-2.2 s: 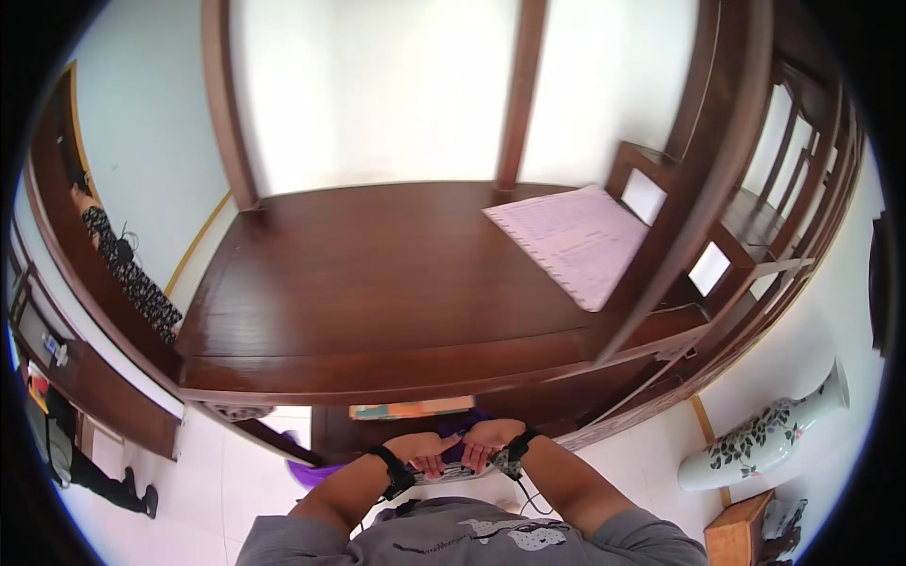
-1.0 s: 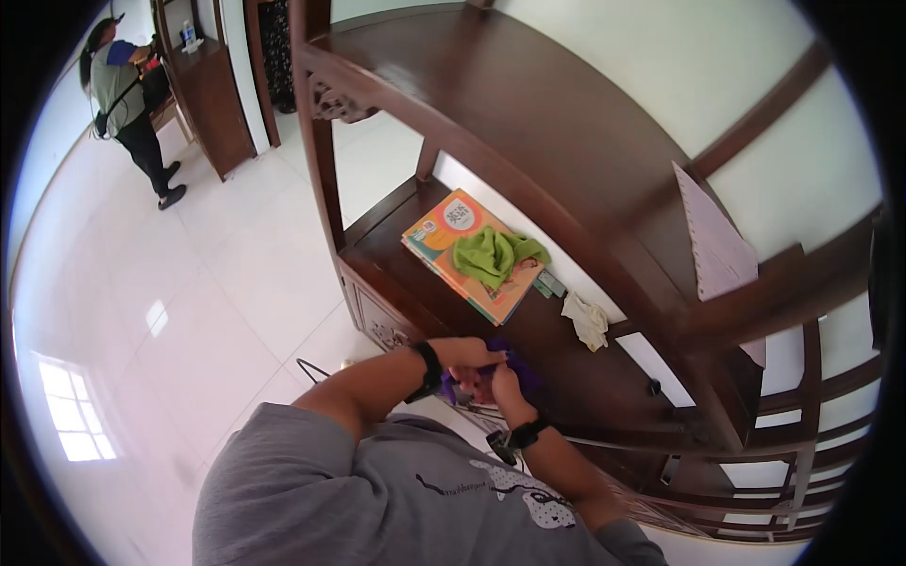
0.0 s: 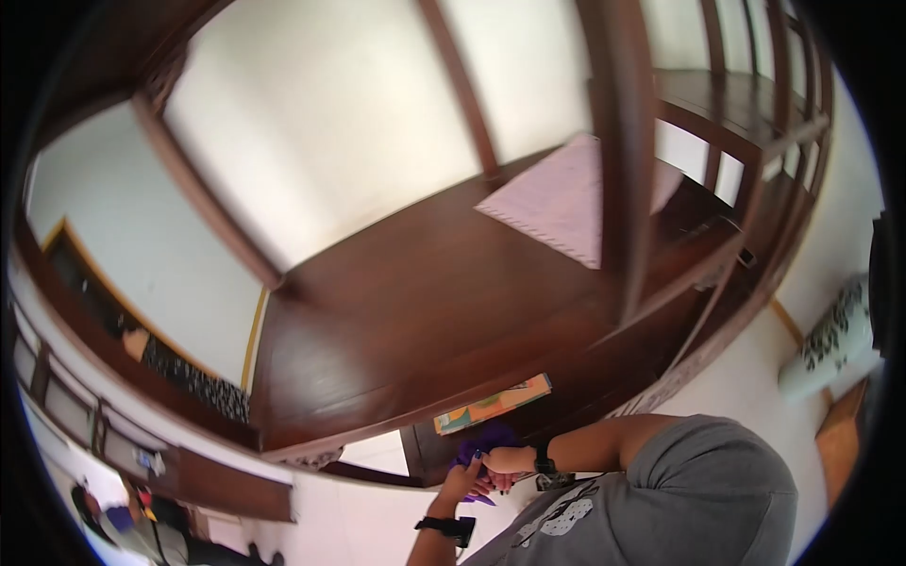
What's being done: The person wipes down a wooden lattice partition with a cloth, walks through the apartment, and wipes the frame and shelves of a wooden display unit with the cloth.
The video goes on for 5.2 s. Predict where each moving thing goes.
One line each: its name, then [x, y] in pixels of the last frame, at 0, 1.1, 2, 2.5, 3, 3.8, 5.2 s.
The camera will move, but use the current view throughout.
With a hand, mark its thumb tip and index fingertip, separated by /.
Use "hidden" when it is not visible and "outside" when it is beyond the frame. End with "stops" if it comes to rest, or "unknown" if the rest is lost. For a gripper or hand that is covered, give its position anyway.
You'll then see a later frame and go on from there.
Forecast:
purple cloth: [481, 456] [746, 273] [656, 328] [618, 348] [346, 450] [330, 456] [361, 442]
left hand: [478, 454]/[484, 482] [750, 292]/[746, 290] [674, 364]/[644, 330] [609, 353]/[601, 356] [315, 440]/[334, 466] [334, 464]/[350, 479] [370, 458]/[380, 475]
right hand: [481, 458]/[495, 482] [760, 263]/[741, 278] [696, 303]/[690, 309] [674, 332]/[663, 324] [390, 466]/[379, 446] [350, 488]/[336, 465] [375, 478]/[369, 459]

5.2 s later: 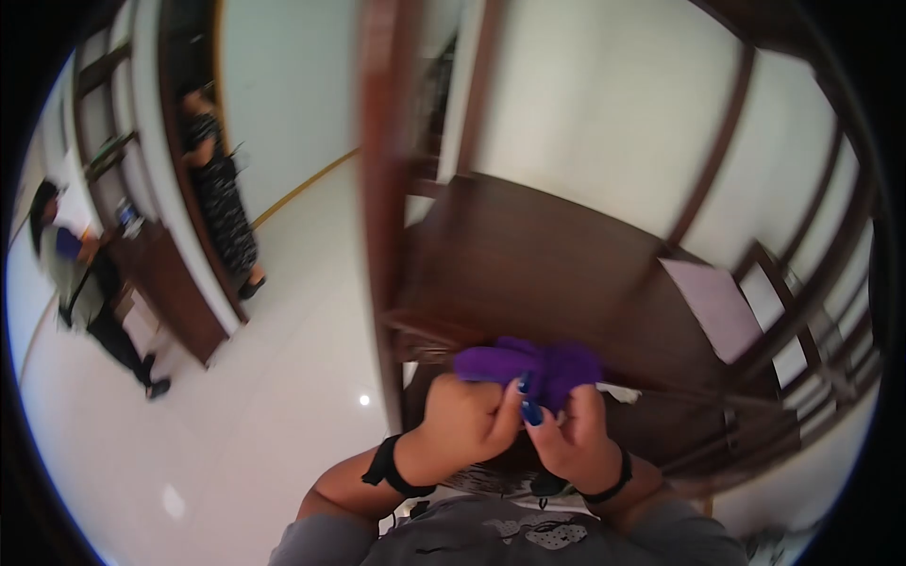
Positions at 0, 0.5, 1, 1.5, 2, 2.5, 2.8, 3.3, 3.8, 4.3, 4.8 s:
purple cloth: [531, 365] [727, 389] [814, 375] [768, 405] [720, 442] [744, 419] [717, 428] [659, 455] [646, 454] [645, 459] [606, 437]
left hand: [521, 386]/[503, 407] [724, 409]/[716, 410] [808, 393]/[816, 376] [778, 421]/[784, 413] [725, 455]/[734, 446] [733, 436]/[725, 422] [725, 443]/[712, 425] [668, 472]/[673, 456] [653, 475]/[638, 468] [643, 476]/[629, 469] [577, 453]/[562, 449]
right hand: [528, 408]/[536, 386] [729, 420]/[736, 379] [815, 390]/[820, 377] [766, 431]/[752, 428] [725, 453]/[710, 444] [758, 419]/[750, 419] [737, 418]/[712, 428] [672, 448]/[657, 463] [654, 460]/[650, 468] [636, 488]/[633, 491] [593, 457]/[598, 455]

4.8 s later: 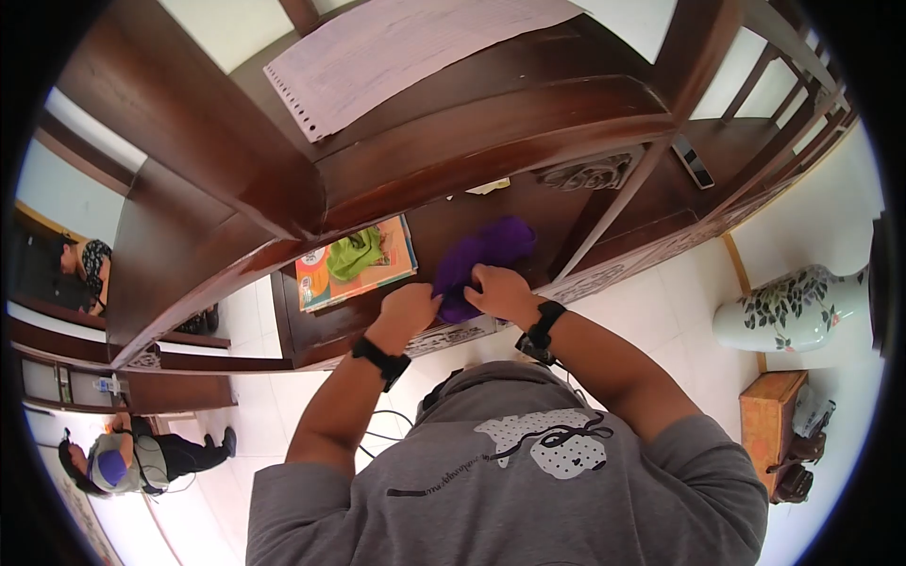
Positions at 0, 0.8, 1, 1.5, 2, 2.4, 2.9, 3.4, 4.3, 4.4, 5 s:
purple cloth: [474, 258] [461, 263] [416, 298] [456, 286] [401, 310] [375, 319] [436, 296] [437, 294] [437, 291] [429, 287] [462, 301]
left hand: [441, 298]/[425, 301] [459, 302]/[453, 268] [409, 336]/[401, 302] [445, 323]/[444, 291] [391, 338]/[381, 305] [374, 341]/[362, 313] [429, 321]/[420, 288] unknown
right hand: [468, 291]/[480, 283] [472, 277]/[473, 242] [438, 322]/[425, 290] [481, 294]/[476, 264] [439, 324]/[426, 300] [413, 330]/[389, 313] outside outside [387, 419]/[370, 410] [406, 344]/[400, 335] [465, 294]/[466, 286]

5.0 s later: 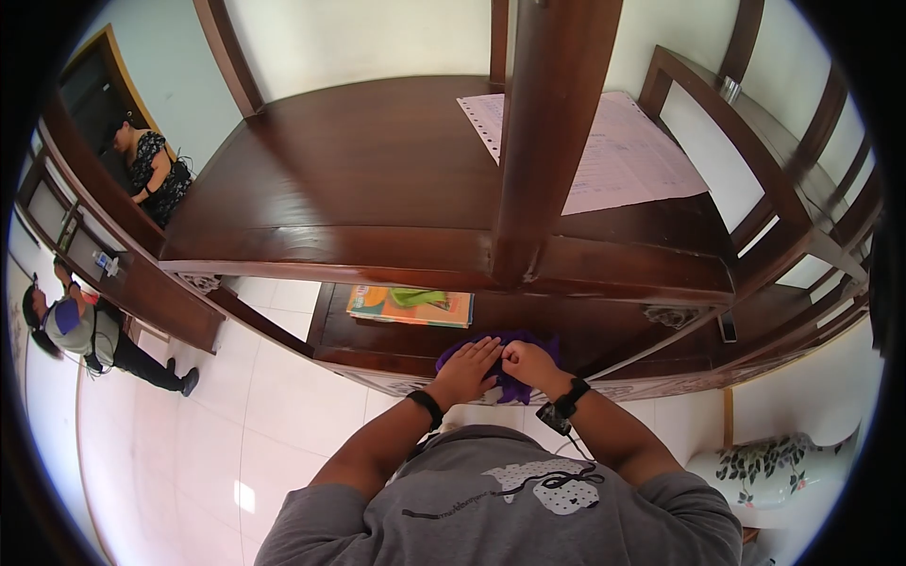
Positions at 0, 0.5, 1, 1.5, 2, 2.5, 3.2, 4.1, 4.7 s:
purple cloth: [500, 368] [463, 362] [527, 365] [446, 367] [357, 357] [357, 355] [428, 358] stops
left hand: [493, 380]/[500, 347] [450, 380]/[446, 342] [519, 390]/[527, 341] [444, 385]/[440, 340] [366, 372]/[346, 326] [368, 370]/[343, 324] [435, 380]/[411, 330] [436, 382]/[414, 333] [429, 385]/[421, 336]
right hand: [505, 363]/[507, 356] [481, 369]/[484, 360] [533, 346]/[545, 357] [451, 352]/[465, 366] [360, 350]/[373, 359] [359, 342]/[371, 354] [437, 335]/[440, 346] [439, 333]/[442, 342] [435, 348]/[445, 357]

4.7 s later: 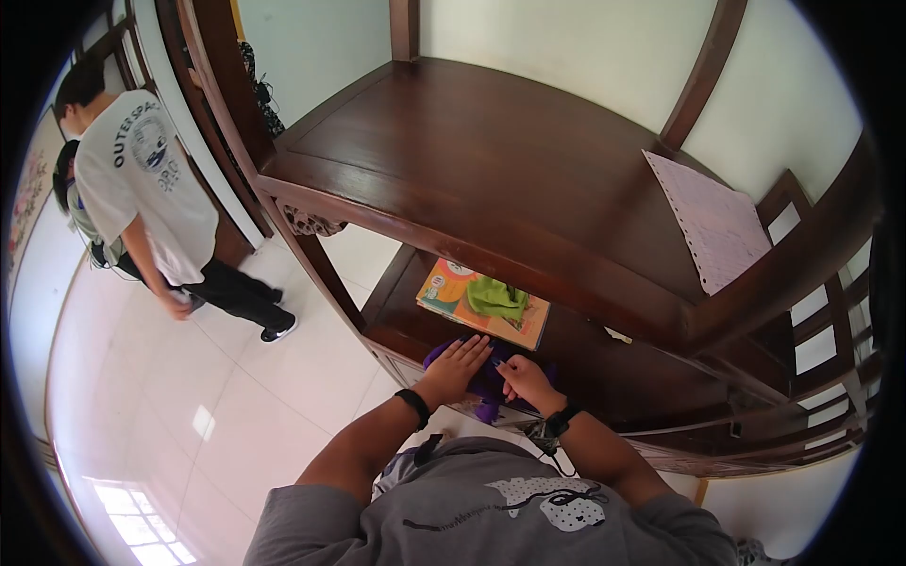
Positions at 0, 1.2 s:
purple cloth: [487, 376] [517, 383]
left hand: [479, 398]/[490, 348] [502, 407]/[530, 370]
right hand: [500, 365]/[505, 376] [542, 370]/[540, 378]

